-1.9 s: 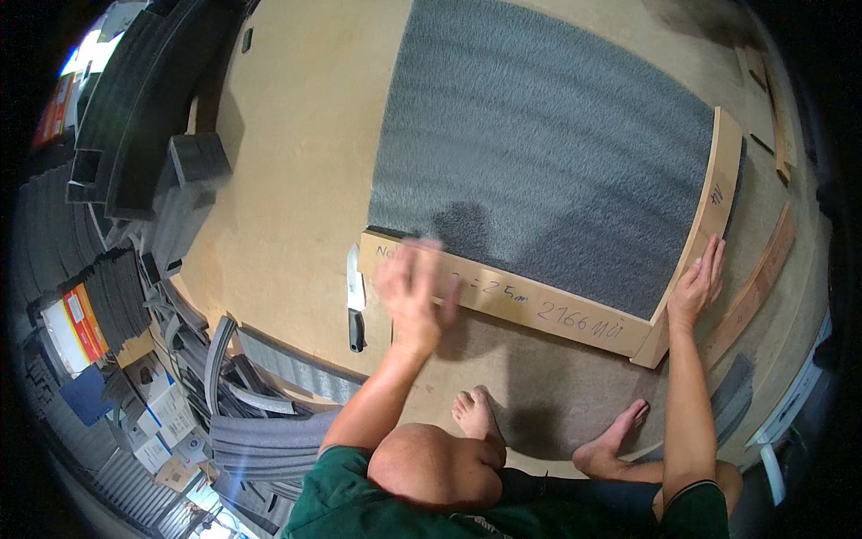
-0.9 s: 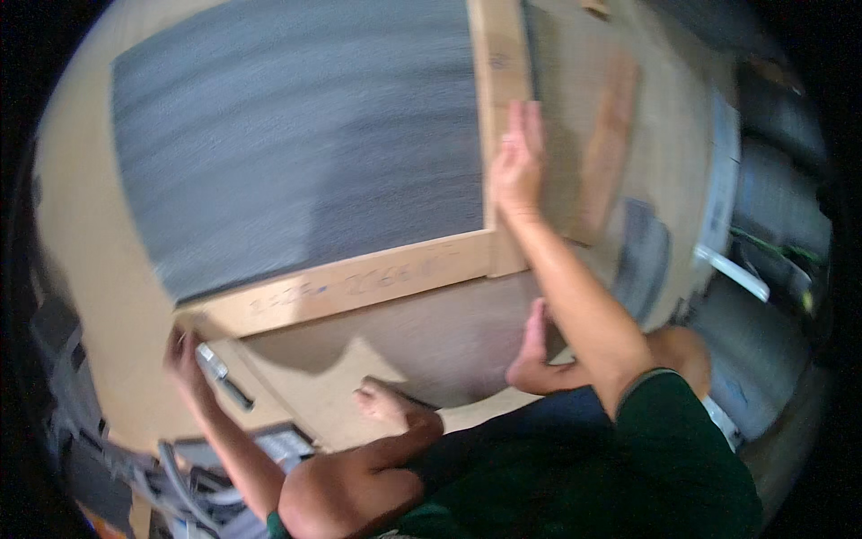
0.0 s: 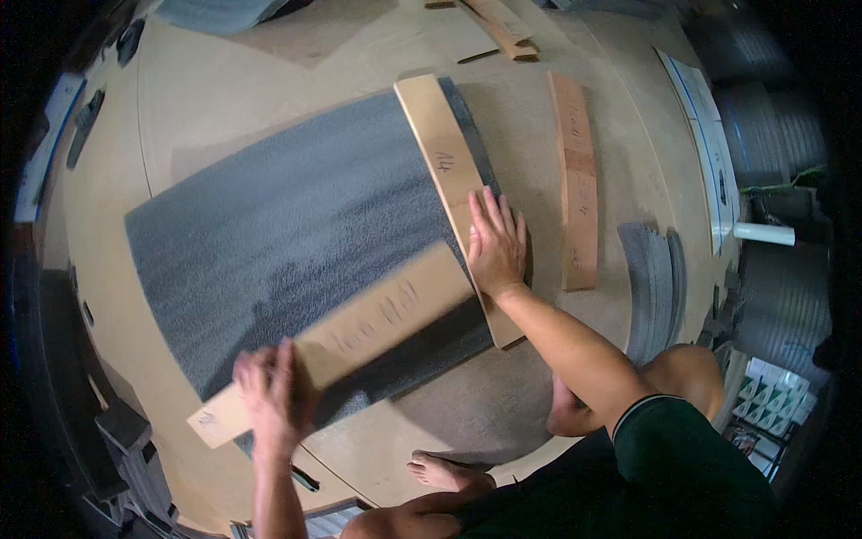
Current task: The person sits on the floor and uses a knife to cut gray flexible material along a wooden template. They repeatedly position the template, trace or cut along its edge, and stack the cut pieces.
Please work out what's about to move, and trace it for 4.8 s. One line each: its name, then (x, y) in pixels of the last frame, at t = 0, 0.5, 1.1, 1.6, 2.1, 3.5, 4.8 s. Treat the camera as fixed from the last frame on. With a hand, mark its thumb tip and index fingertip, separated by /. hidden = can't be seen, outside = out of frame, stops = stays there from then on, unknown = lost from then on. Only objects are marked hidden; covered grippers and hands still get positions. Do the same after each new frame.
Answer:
wooden template marked 2166: (334, 345) (267, 163) (277, 161) (275, 156) (270, 160) (227, 179) (227, 183)
wooden template marked 14: (461, 202) (459, 202) (481, 201) (483, 195) (469, 206) (474, 202) (461, 211)
black-handled knife: (299, 476) (299, 476) (299, 476) (299, 476) hidden hidden (398, 161)
left hand: (309, 380)/(287, 333) (261, 197)/(253, 145) (292, 176)/(271, 132) (303, 164)/(269, 128) (285, 174)/(259, 136) (221, 221)/(201, 197) (414, 192)/(403, 204)
right hand: (474, 231)/(475, 194) (472, 234)/(473, 196) (491, 230)/(488, 192) (493, 219)/(489, 183) (472, 233)/(468, 189) (507, 263)/(469, 181) (489, 279)/(454, 202)

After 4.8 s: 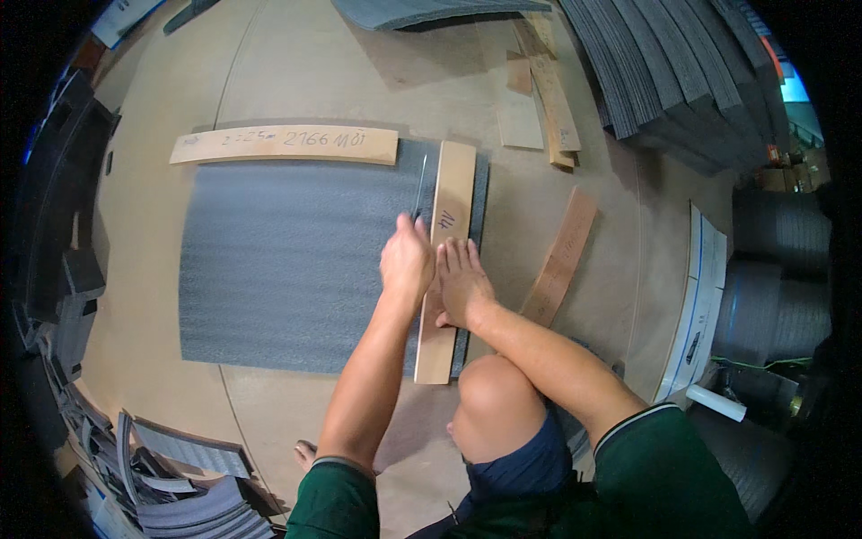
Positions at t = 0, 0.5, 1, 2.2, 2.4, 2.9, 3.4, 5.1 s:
wooden template marked 14: (447, 259) (466, 217) (462, 229) (449, 262) (447, 265) (434, 263) (448, 271) (448, 271)
black-handled knife: (420, 195) (444, 156) (443, 179) (373, 283) (360, 290) (352, 268) (353, 262) (320, 254)
wide gray foam strip: hidden hidden hidden hidden (486, 261) (489, 285) (500, 282) (517, 299)
left hand: (419, 225)/(406, 230) (447, 184)/(440, 185) (443, 217)/(435, 219) (379, 328)/(376, 312) (372, 326)/(373, 310) (361, 310)/(366, 295) (356, 299)/(364, 289) (333, 295)/(332, 284)
right hand: (442, 322)/(446, 249) (443, 298)/(449, 253) (439, 308)/(443, 250) (438, 317)/(446, 238) (433, 315)/(479, 256) (421, 298)/(453, 279) (464, 279)/(476, 262) (474, 318)/(470, 310)

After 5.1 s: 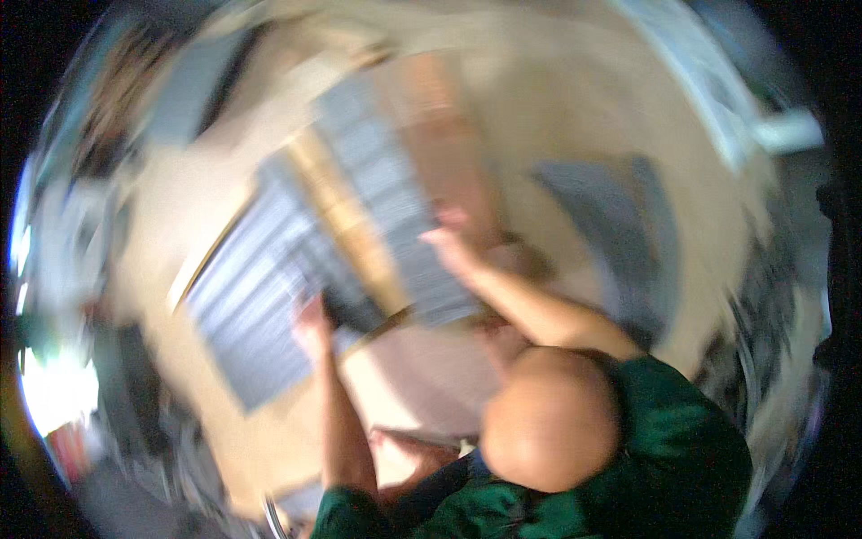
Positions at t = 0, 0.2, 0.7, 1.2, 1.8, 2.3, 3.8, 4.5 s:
black-handled knife: (299, 280) (321, 267) (329, 280) (329, 280) (329, 280) (329, 280) (313, 441) (310, 443)
large gray foam sheet: (276, 290) (276, 290) (276, 290) (276, 290) (274, 295) (273, 297) (284, 270) (315, 226)
wide gray foam strip: (393, 195) (381, 212) (267, 454) (319, 515) (316, 497) stops
left hand: (322, 302)/(320, 295) (367, 294)/(338, 281) (285, 455)/(294, 451) (317, 490)/(312, 506) (353, 314)/(317, 319) (360, 309)/(333, 311) (332, 433)/(340, 446) (319, 337)/(318, 345)
right hand: (422, 239)/(421, 234) (432, 244)/(423, 216) (394, 254)/(391, 224) (409, 265)/(404, 235) (384, 302)/(389, 286) (392, 310)/(391, 304) (415, 248)/(416, 229) (402, 257)/(417, 218)

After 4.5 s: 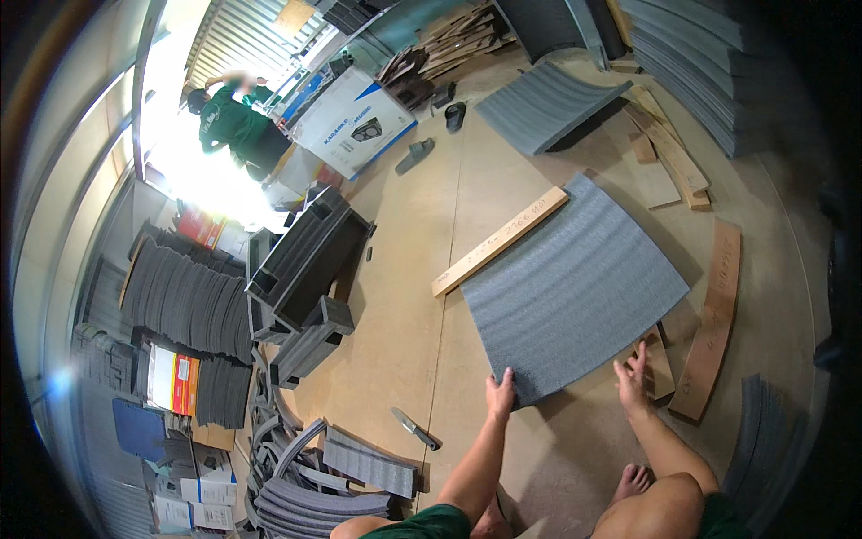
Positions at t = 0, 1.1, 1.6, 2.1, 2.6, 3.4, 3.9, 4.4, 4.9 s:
wooden template marked 2166: (498, 243) (498, 243) (437, 319) (439, 310) (555, 286) (526, 293) (535, 298) (569, 304) (598, 316)
wooden template marked 14: (657, 364) (657, 364) (657, 364) (652, 325) (639, 335) (677, 305) (599, 329) (612, 335) (717, 305)
large gray foam sheet: (568, 290) (559, 315) (566, 306) stops
left hand: (505, 369)/(494, 373) (560, 427)/(556, 431) (422, 379)/(397, 363) (415, 374)/(404, 360) (563, 382)/(542, 372) (552, 363)/(522, 365) (559, 373)/(524, 358) (564, 395)/(540, 367) (572, 404)/(555, 369)
right hand: (618, 361)/(644, 341) (618, 365)/(639, 336) (632, 364)/(651, 335) (640, 370)/(658, 325) (625, 373)/(642, 327) (654, 371)/(664, 342) (584, 391)/(617, 368) (612, 391)/(618, 373) (728, 346)/(735, 331)

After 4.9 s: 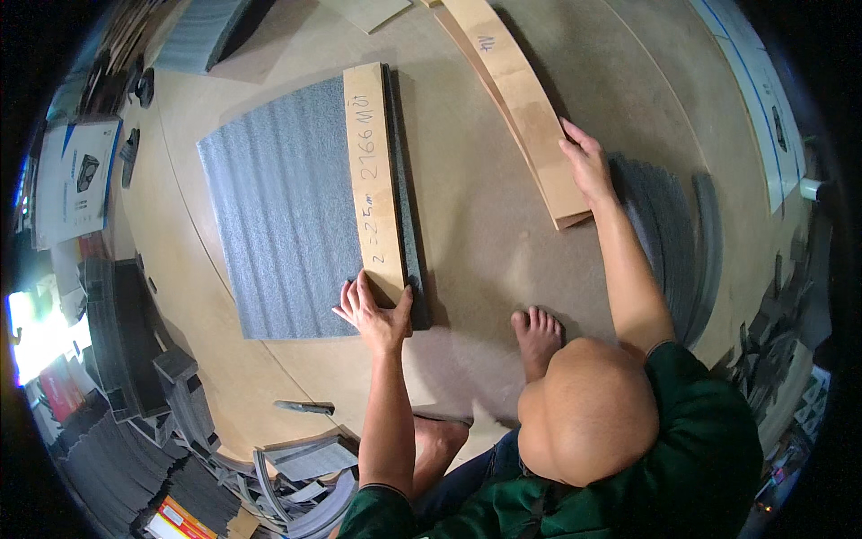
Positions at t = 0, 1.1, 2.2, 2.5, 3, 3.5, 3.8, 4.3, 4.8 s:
wooden template marked 2166: (372, 182) (377, 210) (371, 195) (371, 196) (376, 202) (376, 208) (373, 197) (342, 202) (344, 219)
wooden template marked 14: (519, 97) (471, 63) stops
left hand: (406, 292)/(359, 271) (405, 332)/(405, 303) (393, 337)/(399, 309) (392, 335)/(398, 308) (397, 332)/(403, 305) (399, 331)/(406, 306) (405, 335)/(411, 311) (384, 344)/(368, 329) (334, 400)/(338, 411)
right hand: (559, 137)/(561, 116) (375, 214)/(387, 159) (376, 219)/(383, 163) (376, 218)/(383, 162) (376, 217)/(383, 155) (382, 219)/(348, 168) (392, 218)/(354, 156) (411, 232)/(368, 156) (416, 224)/(370, 147)

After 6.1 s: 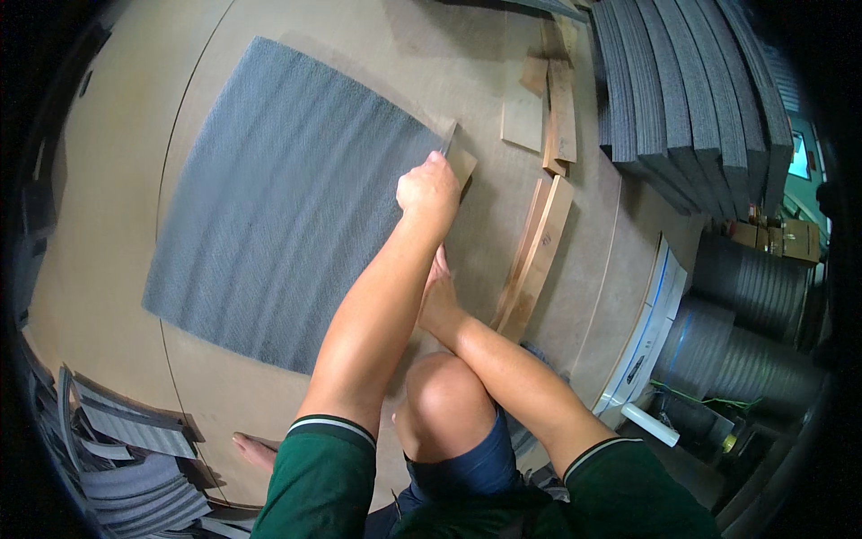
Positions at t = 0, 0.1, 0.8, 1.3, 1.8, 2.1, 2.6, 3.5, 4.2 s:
wooden template marked 2166: (459, 167) (458, 171) (396, 269) (396, 266) (388, 264) (389, 264) (493, 354) (509, 380) (382, 293)
black-handled knife: (447, 143) (445, 147) (320, 405) (340, 263) (345, 244) (334, 233) (354, 249) (365, 287) (251, 279)
large gray foam sheet: (290, 209) (290, 209) (290, 209) (290, 209) (290, 209) (290, 225) (357, 219) (350, 253) (331, 258)
narrow gray foam strip: hidden hidden hidden hidden hidden (431, 213) (477, 354) (514, 342) (524, 377)
left hand: (439, 176)/(431, 172) (436, 183)/(428, 178) (312, 434)/(305, 432) (326, 309)/(322, 290) (340, 283)/(340, 272) (326, 269)/(332, 261) (338, 284)/(340, 283) (356, 321)/(363, 310) (264, 309)/(262, 302)
right hand: (388, 289)/(403, 239) (385, 290)/(402, 237) (389, 304)/(414, 223) (384, 303)/(412, 220) (378, 282)/(401, 274) (376, 282)/(404, 270) (479, 384)/(503, 364) (493, 418)/(506, 412) (391, 310)/(391, 289)

